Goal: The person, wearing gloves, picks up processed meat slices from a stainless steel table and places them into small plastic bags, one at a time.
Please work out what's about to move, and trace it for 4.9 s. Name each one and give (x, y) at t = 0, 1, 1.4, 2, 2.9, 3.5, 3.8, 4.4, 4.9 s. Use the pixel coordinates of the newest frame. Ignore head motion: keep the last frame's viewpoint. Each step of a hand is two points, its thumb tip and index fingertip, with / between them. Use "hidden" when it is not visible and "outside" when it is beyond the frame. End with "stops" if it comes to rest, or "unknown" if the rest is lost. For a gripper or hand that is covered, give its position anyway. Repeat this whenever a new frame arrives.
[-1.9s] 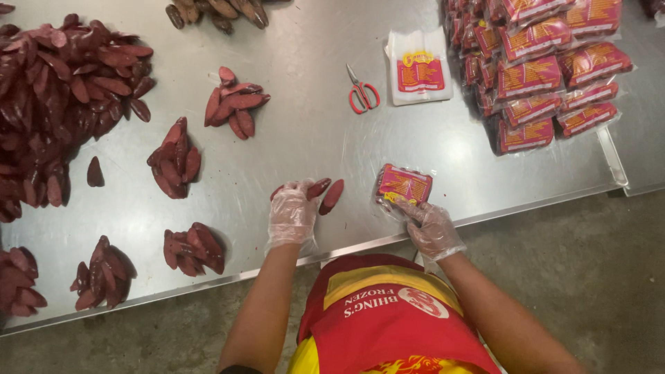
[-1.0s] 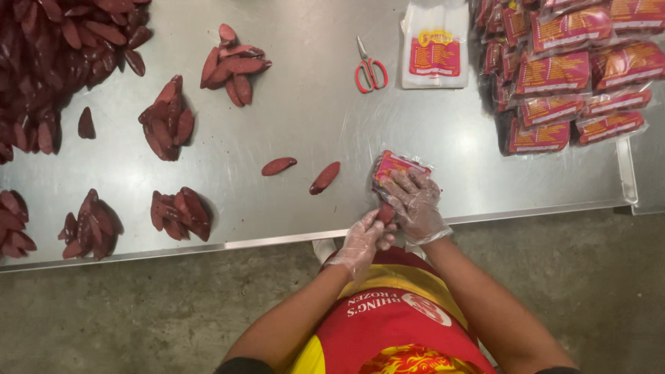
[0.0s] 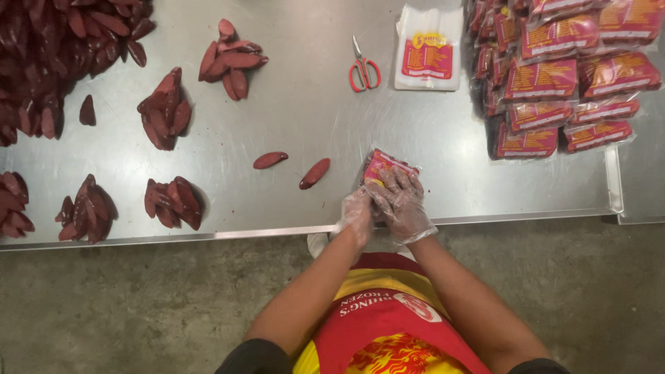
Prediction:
pink and yellow printed plastic bag: (390, 175) (397, 178) (400, 178) (384, 176) (396, 178) (397, 178) (401, 178) stops
red meat slice: (270, 160) (302, 171) (375, 203) hidden hidden hidden hidden hidden hidden
red meat slice: (315, 173) (315, 173) (315, 173) (315, 173) (315, 173) (334, 176) (355, 210) hidden hidden
left hand: (372, 183)/(381, 183) (290, 182)/(294, 180) (375, 212)/(374, 200) (374, 192)/(379, 190) (375, 203)/(385, 197) (333, 186)/(327, 175) (355, 219)/(355, 217) (397, 195)/(401, 201) (388, 189)/(385, 160)
right hand: (379, 200)/(372, 182) (388, 195)/(388, 175) (390, 203)/(385, 187) (381, 204)/(370, 189) (393, 199)/(387, 180) (403, 211)/(408, 178) (399, 204)/(402, 183) (402, 209)/(398, 189) (408, 209)/(425, 170)

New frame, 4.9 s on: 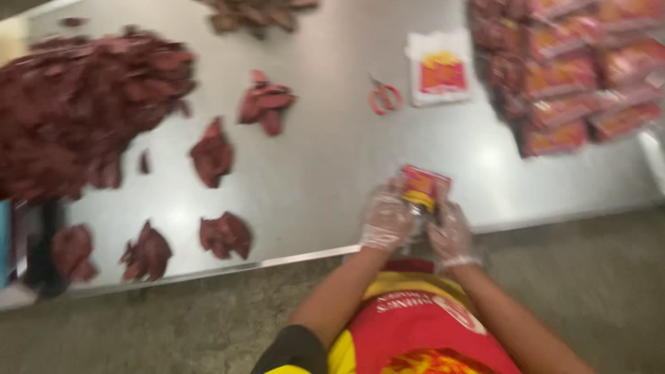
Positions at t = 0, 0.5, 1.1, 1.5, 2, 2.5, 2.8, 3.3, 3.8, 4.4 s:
pink and yellow printed plastic bag: (423, 189) (418, 191) (427, 195) (427, 188) (433, 196) (453, 189) (439, 207) (437, 227) (411, 212) (403, 209)
left hand: (409, 205)/(403, 178) (392, 211)/(394, 185) (397, 212)/(406, 188) (399, 207)/(414, 186) (430, 207)/(425, 196) (450, 196)/(443, 200) (428, 210)/(427, 171) (441, 202)/(454, 216) (411, 182)/(427, 189) (397, 179)/(403, 183)
right hand: (431, 222)/(442, 182) (422, 225)/(426, 192) (439, 226)/(447, 192) (442, 223)/(444, 192) (453, 194)/(449, 186) (481, 188)/(457, 176) (470, 201)/(445, 195) (445, 239)/(437, 212) (435, 186)/(437, 188) (425, 186)/(426, 187)

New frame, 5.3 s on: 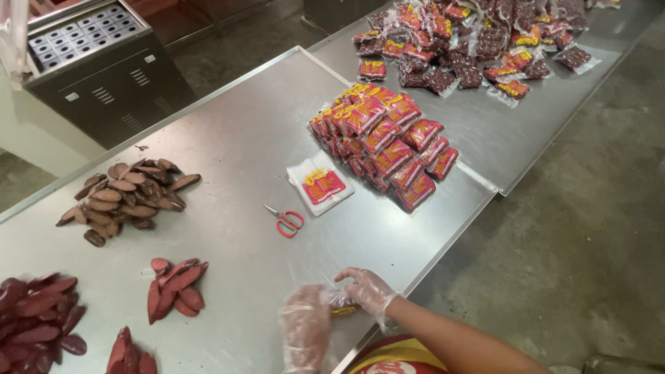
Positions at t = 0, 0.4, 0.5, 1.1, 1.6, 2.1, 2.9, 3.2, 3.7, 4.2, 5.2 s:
pink and yellow printed plastic bag: (341, 302) (360, 306) (361, 302) (399, 151) (398, 160) (398, 160) (398, 160) (398, 160) (398, 160) (398, 160) hidden
pink and yellow printed plastic bag: (320, 184) (320, 184) (320, 184) (320, 184) (320, 184) (320, 184) (283, 215) (278, 218) (310, 259) (308, 294) (280, 346)
left hand: (329, 303)/(323, 294) (355, 309)/(352, 296) (360, 315)/(351, 299) (415, 146)/(393, 127) (407, 183)/(400, 171) outside outside (312, 275)/(270, 259) (301, 270)/(296, 264) (309, 312)/(288, 319) outside
right hand: (345, 290)/(336, 281) (364, 314)/(350, 286) (366, 311)/(352, 280) (439, 205)/(435, 208) (442, 235)/(438, 235) (370, 277)/(364, 271) (309, 220)/(315, 217) (295, 217)/(304, 214) (331, 244)/(322, 237) (309, 300)/(322, 288) (316, 306)/(299, 307)

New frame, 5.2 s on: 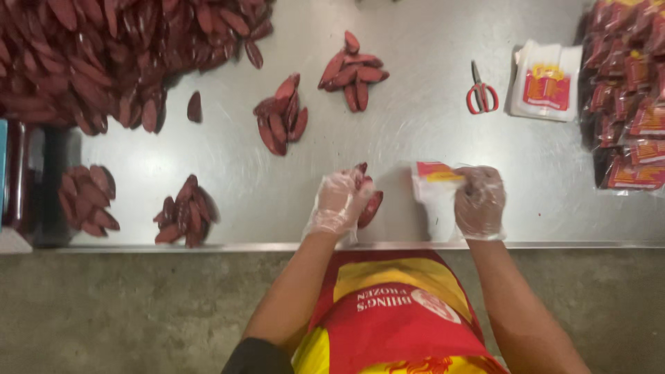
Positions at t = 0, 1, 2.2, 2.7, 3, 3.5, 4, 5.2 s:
pink and yellow printed plastic bag: (442, 192) (418, 196) (423, 199) (419, 204) (421, 202) (423, 193) (423, 194) (422, 202)
small bunch of red meat slices: (362, 197) (353, 231) stops
left hand: (375, 188)/(368, 177) (410, 255)/(409, 238) (371, 234)/(374, 215) (348, 215)/(348, 200) (385, 245)/(393, 236) (399, 222)/(393, 224) (400, 212)/(395, 206) (336, 193)/(336, 182)
right hand: (464, 187)/(453, 174) (413, 213)/(408, 201) (418, 221)/(405, 205) (413, 221)/(416, 200) (417, 220)/(413, 197) (412, 216)/(409, 199) (416, 217)/(406, 204) (427, 216)/(426, 189)

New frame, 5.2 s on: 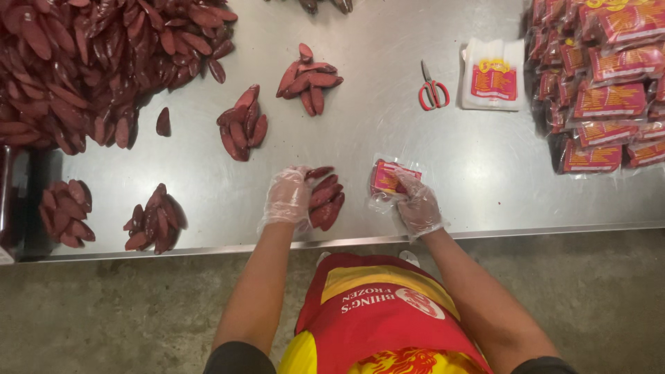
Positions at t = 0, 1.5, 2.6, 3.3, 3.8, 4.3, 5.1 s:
pink and yellow printed plastic bag: (395, 182) (398, 189) (374, 203) (388, 197) (376, 205) (375, 203) (387, 204)
left hand: (313, 178)/(313, 168) (386, 228)/(392, 227) (318, 210)/(311, 188) (373, 246)/(378, 235) (364, 257)/(358, 252) (359, 242)/(355, 239) (386, 230)/(386, 220)
right hand: (402, 196)/(398, 170) (396, 222)/(388, 221) (389, 210)/(386, 210) (398, 212)/(394, 204) (392, 209)/(384, 208) (349, 214)/(332, 198) (371, 195)/(361, 190)

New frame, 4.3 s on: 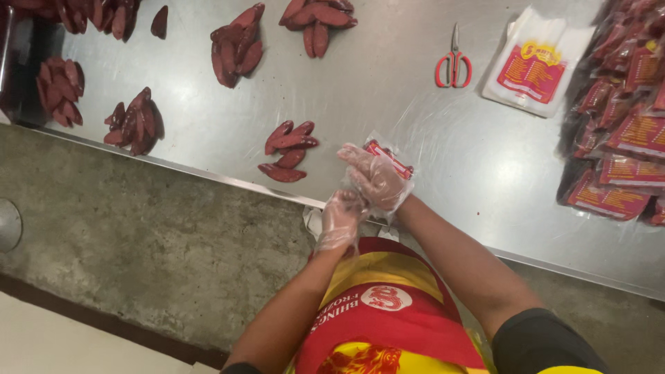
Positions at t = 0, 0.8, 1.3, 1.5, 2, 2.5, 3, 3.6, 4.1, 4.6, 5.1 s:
pink and yellow printed plastic bag: (384, 169) (397, 174) (414, 169) (413, 174) (386, 173) (397, 171) (394, 171) (386, 171) (386, 169) stops
red meat slice: (282, 172) (282, 172) (309, 161) (320, 171) hidden hidden hidden hidden hidden hidden hidden
red meat slice: (294, 141) (294, 141) (294, 141) (294, 141) (294, 141) (294, 141) (312, 137) (326, 145) (333, 196) hidden hidden
red meat slice: hidden hidden hidden (301, 92) (301, 92) (301, 92) (301, 92) (301, 92) (301, 92) (301, 92) (309, 104)
left hand: (358, 202)/(356, 198) (388, 199)/(392, 189) (314, 188)/(318, 174) (324, 199)/(330, 200) (366, 201)/(374, 196) (361, 185)/(371, 184) (308, 159)/(309, 151) (325, 154)/(344, 154) (334, 202)/(327, 215) (362, 177)/(370, 184) (320, 157)/(321, 134)
right hand: (354, 172)/(343, 151) (381, 159)/(375, 152) (393, 187)/(416, 160) (403, 202)/(417, 176) (369, 202)/(370, 183) (377, 200)/(384, 181) (381, 189)/(378, 173) (371, 191)/(369, 173) (373, 191)/(369, 173) (365, 193)/(363, 173) (383, 198)/(384, 165)

